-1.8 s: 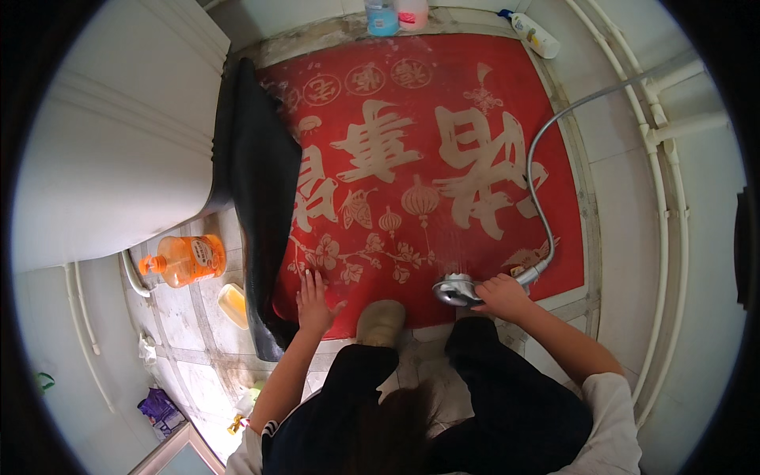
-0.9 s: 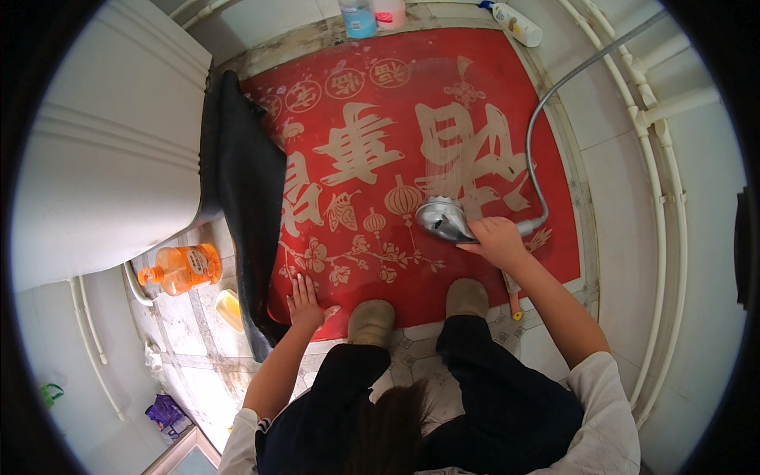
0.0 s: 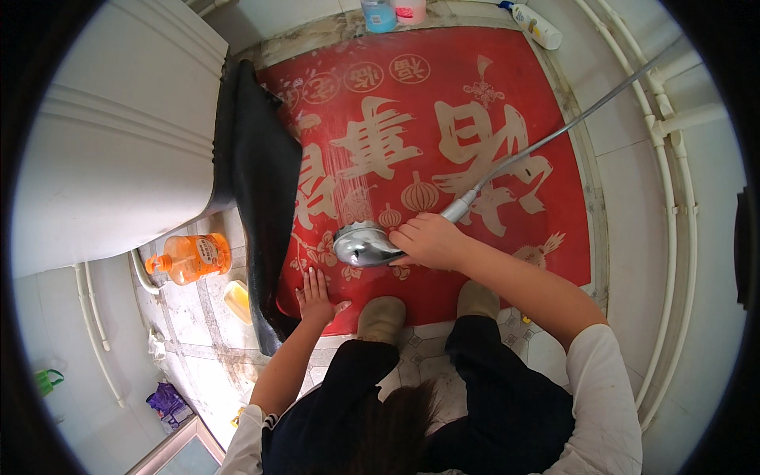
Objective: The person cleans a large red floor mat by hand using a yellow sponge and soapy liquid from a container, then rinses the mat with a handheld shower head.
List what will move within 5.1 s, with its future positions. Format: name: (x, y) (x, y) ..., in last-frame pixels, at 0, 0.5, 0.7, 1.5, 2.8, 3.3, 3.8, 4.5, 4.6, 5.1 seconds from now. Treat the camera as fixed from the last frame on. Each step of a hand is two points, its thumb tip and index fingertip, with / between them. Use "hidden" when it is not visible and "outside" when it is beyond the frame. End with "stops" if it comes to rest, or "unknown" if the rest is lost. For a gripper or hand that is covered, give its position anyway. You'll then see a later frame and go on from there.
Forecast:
chrome handheld shower head: (370, 245) (341, 249) (332, 246) (303, 221) (551, 201) (533, 174) (525, 165) (455, 160) (446, 163) (422, 238)
right hand: (398, 265)/(401, 243) (373, 266)/(373, 243) (367, 263)/(368, 241) (337, 240)/(335, 214) (549, 223)/(564, 219) (533, 200)/(550, 189) (528, 194)/(546, 181) (473, 192)/(487, 169) (467, 194)/(480, 171) (445, 258)/(449, 235)

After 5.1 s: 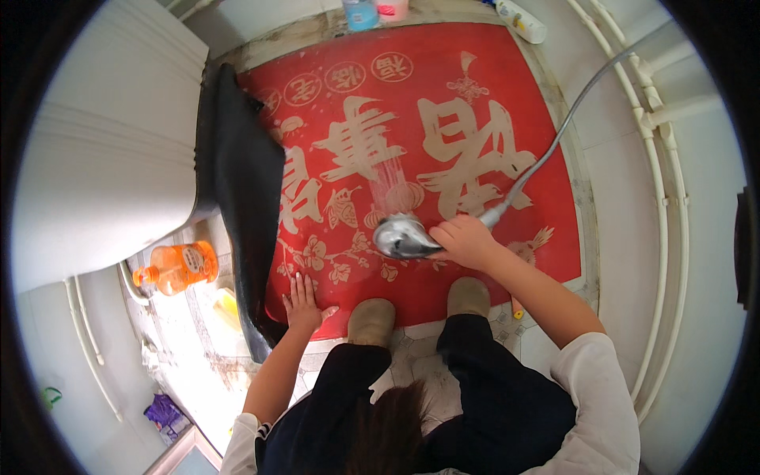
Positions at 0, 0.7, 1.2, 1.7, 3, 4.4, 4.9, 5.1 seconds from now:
chrome handheld shower head: (407, 239) (389, 302) (368, 316) (360, 317) (310, 302) (299, 355) stops
right hand: (432, 258)/(435, 235) (416, 310)/(414, 293) (397, 325)/(392, 305) (389, 327)/(387, 308) (332, 309)/(332, 302) (312, 358)/(310, 353) (318, 352)/(313, 346) (317, 353)/(312, 347)

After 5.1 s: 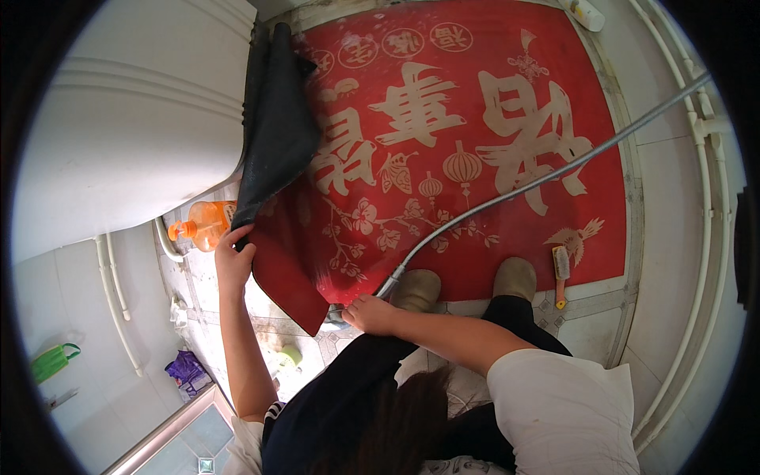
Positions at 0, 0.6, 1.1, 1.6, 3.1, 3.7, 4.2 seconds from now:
chrome handheld shower head: (337, 315) (341, 309) (334, 319) (329, 326) (327, 257) (331, 237) (348, 210)
right hand: (355, 320)/(350, 313) (359, 318)/(353, 310) (356, 322)/(346, 314) (355, 324)/(346, 319) (352, 265)/(341, 254) (356, 246)/(347, 232) (377, 224)/(366, 207)

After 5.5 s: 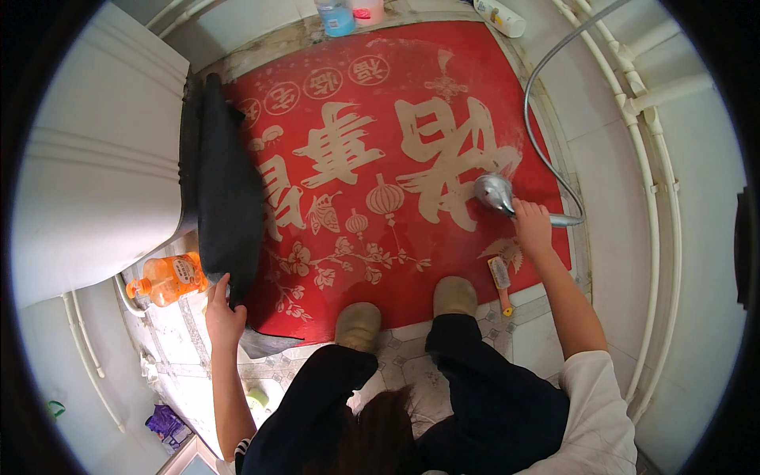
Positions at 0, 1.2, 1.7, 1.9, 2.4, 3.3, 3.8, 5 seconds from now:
chrome handheld shower head: (498, 196) (307, 209) (279, 225) (273, 223) (268, 243) (399, 270) (378, 310) (392, 319)
left hand: (235, 309)/(226, 276) (248, 307)/(239, 273) (249, 307)/(239, 272) (250, 308)/(240, 273) (251, 308)/(241, 273) (283, 298)/(265, 266) (392, 246)/(405, 249) (403, 292)/(415, 302)
right hand: (514, 219)/(514, 200) (339, 212)/(328, 202) (315, 227)/(301, 216) (311, 225)/(297, 212) (305, 239)/(290, 230) (421, 270)/(420, 265) (408, 314)/(409, 308) (392, 337)/(422, 325)

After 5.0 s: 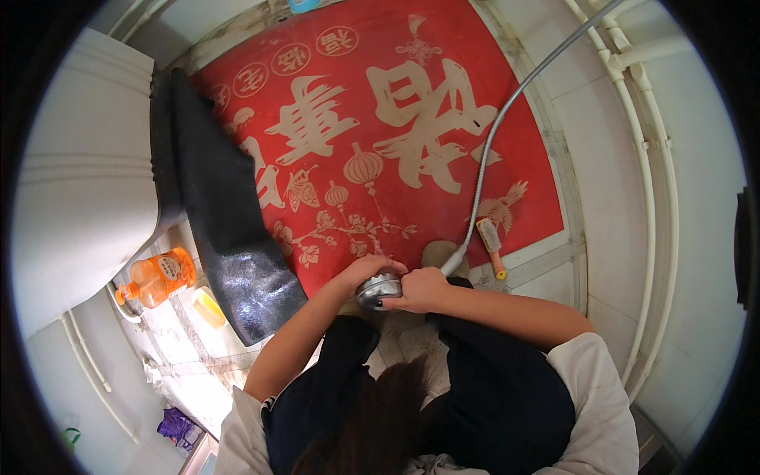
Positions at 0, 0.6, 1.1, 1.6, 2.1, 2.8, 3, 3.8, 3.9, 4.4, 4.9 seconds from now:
chrome handheld shower head: (382, 290) (385, 283) (383, 263) (390, 240) (393, 223) (362, 247) (350, 205) (386, 137) (384, 125) (361, 134) (343, 107)
left hand: (391, 261)/(405, 270) (388, 254)/(402, 263) (381, 238)/(390, 245) (373, 213)/(396, 215) (391, 224)/(376, 201) (370, 228)/(344, 224) (361, 190)/(329, 179) (419, 155)/(341, 70) (428, 141)/(329, 55) (404, 163)/(308, 56) (372, 134)/(323, 66)
right hand: (384, 309)/(415, 293) (385, 289)/(417, 282) (391, 277)/(362, 258) (400, 259)/(375, 230) (422, 243)/(415, 211) (392, 272)/(393, 263) (369, 217)/(369, 224) (390, 75)/(351, 92) (393, 76)/(353, 93) (359, 88)/(324, 104) (368, 80)/(337, 86)

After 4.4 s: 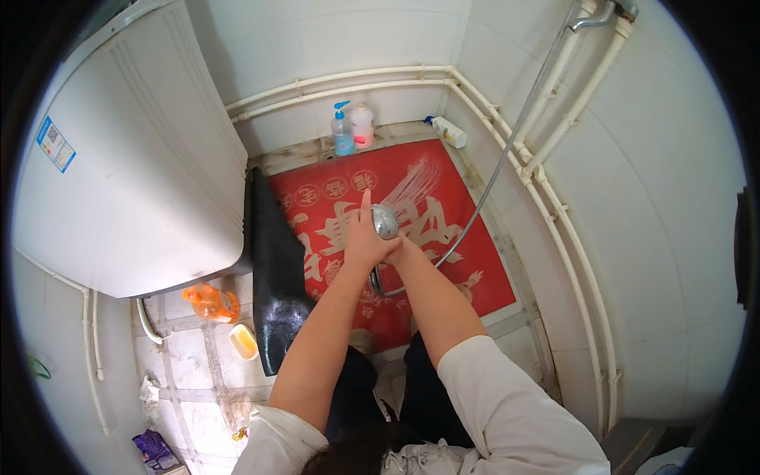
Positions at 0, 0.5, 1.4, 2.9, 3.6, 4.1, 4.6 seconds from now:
chrome handheld shower head: (382, 224) (374, 216) (412, 235) (350, 216) (369, 208) (386, 205) (361, 213)
left hand: (398, 237)/(368, 193) (385, 228)/(368, 198) (417, 255)/(415, 217) (365, 217)/(333, 211) (388, 213)/(353, 198) (402, 213)/(373, 193) (381, 214)/(346, 210)
right hand: (379, 211)/(363, 217) (383, 207)/(369, 209) (424, 214)/(413, 211) (378, 207)/(365, 228) (392, 210)/(386, 221) (407, 210)/(399, 220) (384, 211)/(379, 225)

